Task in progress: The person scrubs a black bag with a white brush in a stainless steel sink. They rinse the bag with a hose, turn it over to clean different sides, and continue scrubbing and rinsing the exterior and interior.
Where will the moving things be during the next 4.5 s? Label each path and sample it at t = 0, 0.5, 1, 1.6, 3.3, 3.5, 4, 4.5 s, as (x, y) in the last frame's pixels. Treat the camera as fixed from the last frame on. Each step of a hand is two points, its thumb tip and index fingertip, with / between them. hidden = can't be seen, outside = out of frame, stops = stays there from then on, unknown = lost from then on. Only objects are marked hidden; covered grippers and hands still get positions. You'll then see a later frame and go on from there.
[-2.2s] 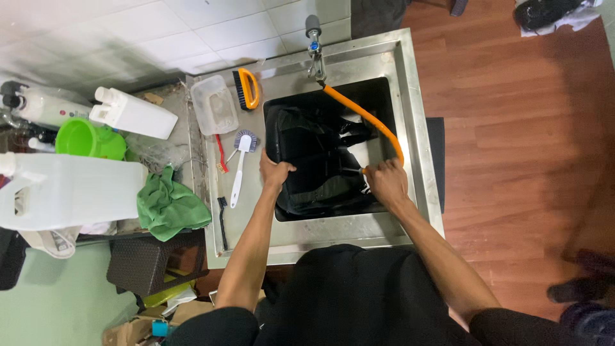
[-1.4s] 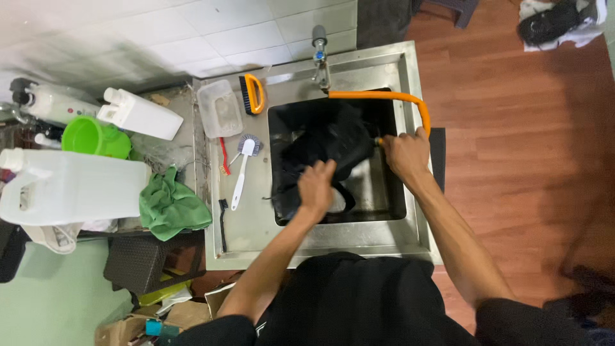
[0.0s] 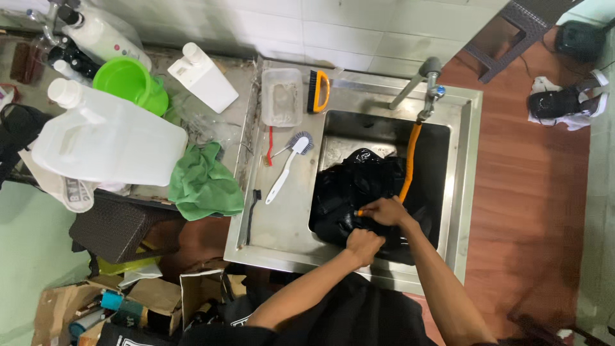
black backpack: (357, 197) (357, 192) (360, 193) (361, 190) (301, 91) (269, 104) (289, 129) (350, 167)
orange hose: (409, 171) (423, 169) (436, 166) (453, 165) (427, 134) stops
left hand: (372, 249)/(376, 247) (386, 245)/(374, 237) (373, 227)/(362, 225) (342, 193)/(338, 192) outside (372, 41)/(380, 68) (255, 91)/(248, 78) (325, 160)/(324, 159)
right hand: (362, 211)/(359, 212) (383, 207)/(383, 217) (398, 198)/(400, 202) (441, 209)/(437, 206) (367, 173)/(345, 176) (361, 156)/(340, 158) (347, 162)/(331, 163) (353, 172)/(355, 181)

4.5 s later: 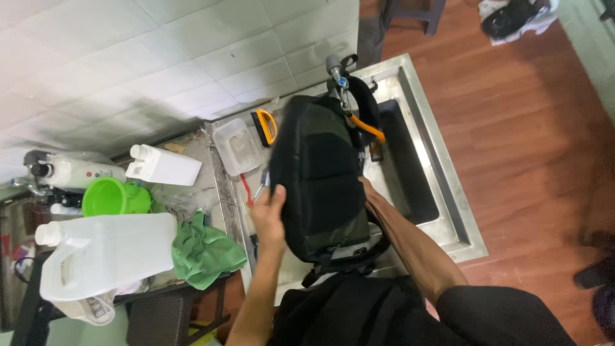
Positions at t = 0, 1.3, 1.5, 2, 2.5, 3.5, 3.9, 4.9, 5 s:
black backpack: (322, 178) (342, 184) (341, 169) (357, 174) (359, 181) (358, 182) (328, 182) (325, 190) (324, 189)
left hand: (280, 187)/(281, 186) (325, 190)/(308, 178) (311, 175)/(281, 157) (337, 168)/(323, 177) (344, 192)/(345, 186) (339, 172)/(338, 182) (316, 175)/(308, 180) (336, 209)/(300, 186) (335, 211)/(299, 187)
right hand: (334, 178)/(343, 184) (372, 167)/(371, 174) (380, 166)/(376, 172) (391, 177)/(391, 170) (376, 176)/(384, 169) (364, 181)/(383, 172) (316, 211)/(334, 174) (347, 103)/(334, 102) (344, 100)/(337, 98)

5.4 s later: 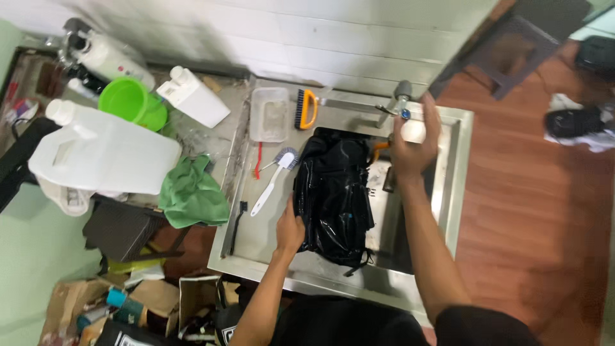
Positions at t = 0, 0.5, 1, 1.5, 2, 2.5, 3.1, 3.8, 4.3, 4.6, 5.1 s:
black backpack: (332, 195) (319, 206) (327, 199) (330, 198) (327, 196) (315, 199) (328, 188) (317, 195) (313, 196) stops
orange hose: (379, 148) (393, 160) (389, 171) (376, 153) stops
white long-handled brush: (275, 178) (275, 178) (275, 178) (275, 178) (275, 178) (275, 178) (273, 168) (360, 120) (385, 142) (363, 192) (353, 191)
left hand: (297, 218)/(291, 192) (277, 239)/(272, 229) (294, 227)/(272, 210) (373, 245)/(377, 226) (339, 252)/(356, 238) (297, 217)/(296, 215) (310, 218)/(308, 214) (306, 218)/(298, 214) (270, 211)/(262, 217) (275, 214)/(268, 226) (271, 216)/(267, 226)
right hand: (397, 115)/(424, 99) (387, 172)/(392, 167) (388, 201)/(395, 195) (365, 219)/(357, 217) (375, 222)/(377, 222) (320, 223)/(325, 203) (259, 186)/(264, 183) (367, 175)/(379, 121) (426, 176)/(407, 139) (382, 220)/(377, 207) (359, 198)/(360, 200)

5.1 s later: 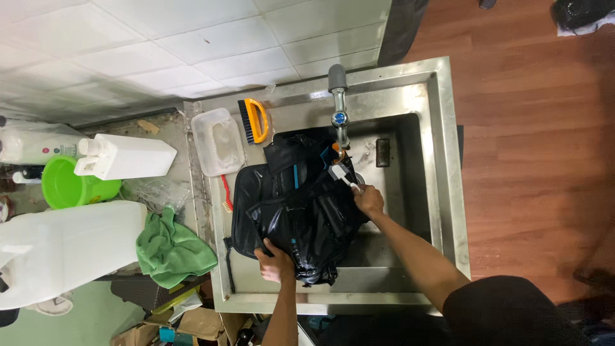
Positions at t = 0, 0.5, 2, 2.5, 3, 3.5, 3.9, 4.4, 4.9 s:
black backpack: (298, 204) (297, 204) (297, 209) (290, 215) (275, 225) (281, 218) (288, 212) (298, 207) (296, 207)
white long-handled brush: (347, 180) (349, 173) (398, 214) (341, 203) (240, 143) (232, 142) (360, 226) (320, 213) (309, 232)
left hand: (265, 240)/(265, 250) (267, 238)/(270, 252) (273, 235)/(272, 235) (297, 226)/(263, 218) (277, 247)/(272, 241) (323, 260)/(318, 264) (320, 256)/(327, 252) (271, 238)/(274, 240) (269, 247)/(275, 249)
right hand: (354, 187)/(358, 187) (355, 182)/(362, 183) (419, 263)/(423, 238) (348, 239)/(354, 221) (247, 158)/(250, 146) (245, 151)/(254, 149) (376, 252)/(376, 234) (328, 230)/(330, 220) (321, 260)/(319, 242)

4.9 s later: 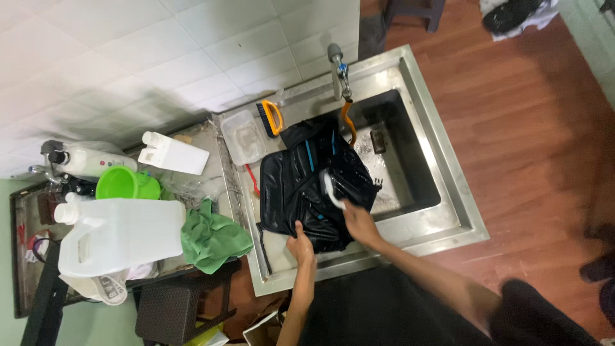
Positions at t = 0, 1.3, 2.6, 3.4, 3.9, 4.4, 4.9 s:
white long-handled brush: (332, 191) (331, 182) (331, 224) (316, 173) (354, 181) (336, 189) (339, 186)
left hand: (298, 222)/(303, 227) (301, 220)/(302, 226) (322, 202)/(301, 207) (313, 202)/(305, 212) (314, 206)/(303, 222) (312, 223)/(306, 233) (314, 229)/(308, 236)
right hand: (346, 211)/(342, 200) (337, 196)/(337, 191) (342, 246)/(341, 238) (329, 191)/(323, 178) (367, 195)/(362, 196) (349, 199)/(341, 197) (353, 194)/(346, 192)

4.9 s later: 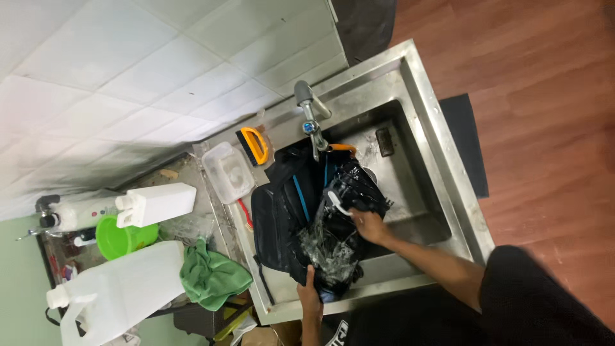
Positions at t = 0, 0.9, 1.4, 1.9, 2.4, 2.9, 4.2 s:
white long-handled brush: (339, 205) (360, 209) (362, 198) (385, 187) (373, 188) (362, 197) (360, 214)
right hand: (354, 215)/(348, 209) (376, 222)/(368, 218) (373, 205)/(373, 204) (388, 202)/(388, 199) (376, 205)/(374, 196) (362, 209)/(362, 208) (363, 217)/(369, 222)

